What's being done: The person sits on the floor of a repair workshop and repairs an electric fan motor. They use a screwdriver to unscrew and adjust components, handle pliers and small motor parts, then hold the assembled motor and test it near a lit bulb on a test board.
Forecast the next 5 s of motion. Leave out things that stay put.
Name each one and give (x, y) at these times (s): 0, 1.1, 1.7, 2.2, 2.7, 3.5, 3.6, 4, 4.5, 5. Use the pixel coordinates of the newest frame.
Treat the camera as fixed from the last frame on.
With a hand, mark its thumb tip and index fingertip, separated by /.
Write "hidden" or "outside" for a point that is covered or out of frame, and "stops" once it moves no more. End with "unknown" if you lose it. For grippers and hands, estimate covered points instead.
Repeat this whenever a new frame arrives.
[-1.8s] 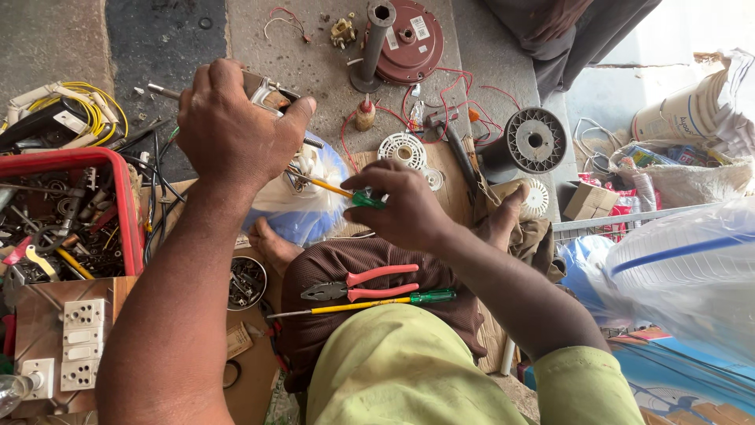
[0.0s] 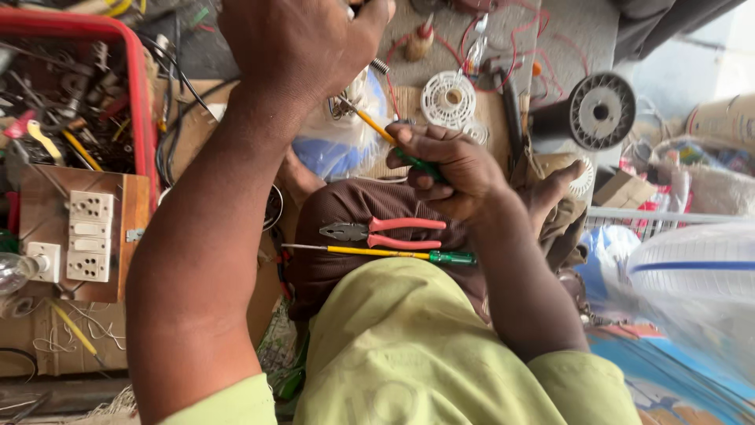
table fan motor on white stand with blue base: hidden (333, 74) (317, 24) (319, 25) (319, 26) (330, 21) (332, 15) (333, 16) (325, 25) (330, 24)
short yellow screwdriver with green handle: (392, 142) (450, 138) stops
red-handled pliers: (381, 233) (381, 233) (367, 239) (375, 239) (532, 157) (502, 127) stops
long yellow screwdriver with green handle: (380, 253) (380, 253) (380, 253) (380, 253) (380, 253) (380, 253) (380, 253) (380, 253) (407, 260) (499, 73)
right hand: (408, 137)/(395, 135) (420, 231)/(416, 230) (408, 264)/(400, 256) (405, 259)/(404, 255) (522, 215)/(515, 190) (482, 149)/(496, 138) (483, 155)/(493, 136) (455, 261)/(448, 243) (477, 270)/(461, 249) (539, 190)/(540, 155)

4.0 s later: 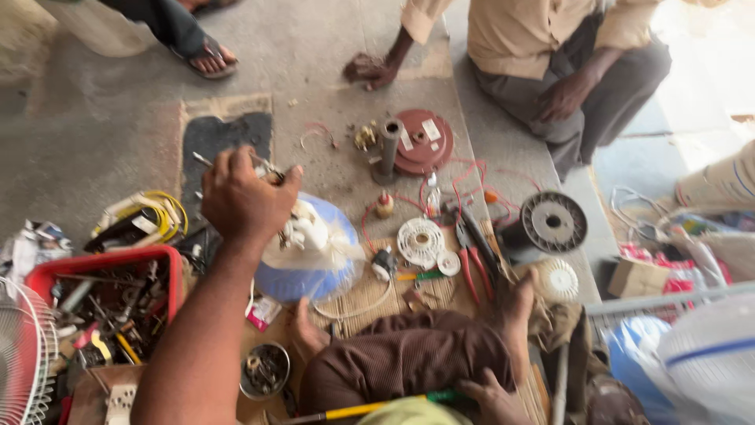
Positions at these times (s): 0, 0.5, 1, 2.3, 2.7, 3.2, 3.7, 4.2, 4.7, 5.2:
long yellow screwdriver with green handle: (372, 408) (397, 410) (408, 241) (349, 268) (361, 276) (351, 276) (372, 263) (412, 230) (398, 221) (374, 247)
left hand: (295, 171)/(253, 154) (311, 183)/(256, 143) (308, 171)/(256, 143) (304, 175)/(259, 144) (298, 175)/(258, 147) (290, 177)/(252, 152) (296, 178)/(249, 156) (274, 176)/(239, 156) (287, 164)/(248, 143) (297, 163)/(254, 139)
right hand: (462, 398)/(451, 379) (484, 405)/(463, 384) (498, 313)/(490, 281) (469, 332)/(451, 302) (478, 333)/(467, 288) (457, 331)/(438, 318) (478, 352)/(459, 302) (481, 291)/(476, 251) (491, 289)/(478, 255) (474, 321)/(464, 285)

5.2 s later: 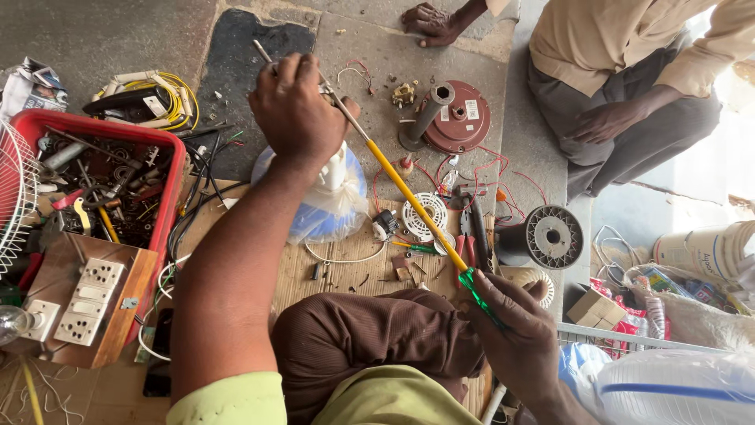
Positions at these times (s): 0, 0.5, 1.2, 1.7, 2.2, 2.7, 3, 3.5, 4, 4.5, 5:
long yellow screwdriver with green handle: (419, 210) (397, 219) (402, 205) (404, 214) (410, 213) (404, 207) (394, 215) (405, 215) (399, 211) (402, 221) (404, 222)
left hand: (344, 100)/(310, 59) (345, 114)/(309, 65) (334, 108)/(302, 66) (341, 113)/(305, 63) (341, 106)/(307, 65) (340, 108)/(306, 62) (337, 107)/(302, 64) (325, 103)/(291, 63) (338, 102)/(297, 68) stops
right hand: (470, 309)/(474, 274) (464, 329)/(465, 305) (475, 334)/(472, 281) (478, 342)/(496, 274) (481, 335)/(464, 301) (464, 326)/(471, 307) (448, 345)/(438, 319) (464, 321)/(473, 283) (453, 320)/(464, 291) (457, 340)/(461, 302) (463, 335)/(466, 303)

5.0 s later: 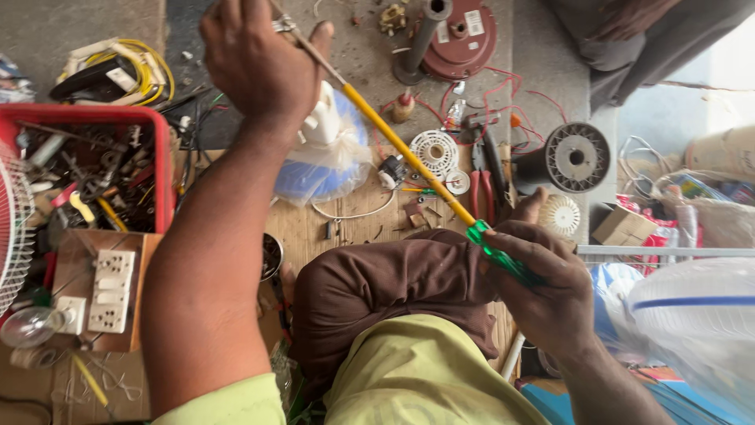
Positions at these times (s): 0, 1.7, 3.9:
left hand: (322, 30)/outside (310, 19)/(277, 19) (296, 28)/(261, 18)
right hand: (489, 270)/(490, 237) (532, 294)/(515, 256) (498, 281)/(489, 242)

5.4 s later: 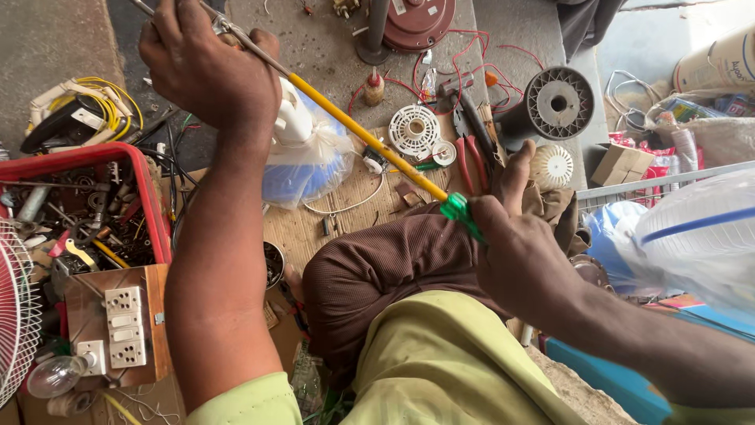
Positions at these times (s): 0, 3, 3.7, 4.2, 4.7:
long yellow screwdriver with green handle: (368, 139) (411, 105) (413, 105) (407, 118) (405, 115)
left hand: (251, 37)/(200, 5) (258, 8)/(240, 24) unknown
right hand: (479, 240)/(470, 218) (501, 178)/(503, 151) (506, 134)/(506, 141) (491, 174)/(484, 170) (493, 179)/(486, 173)

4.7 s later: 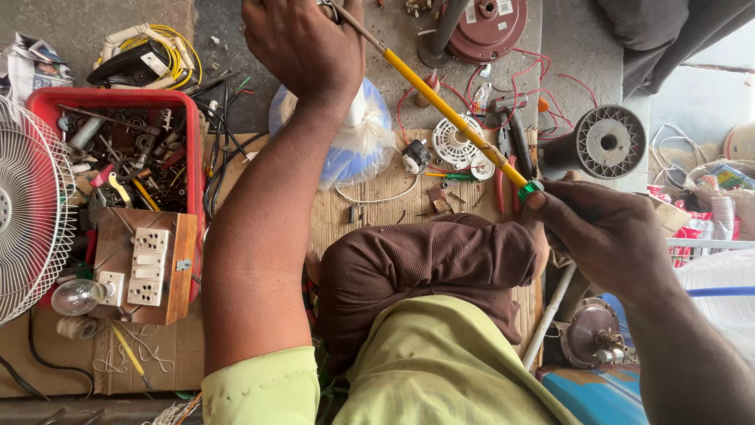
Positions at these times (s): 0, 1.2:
right hand: (537, 203)/(530, 196) (544, 178)/(533, 188)

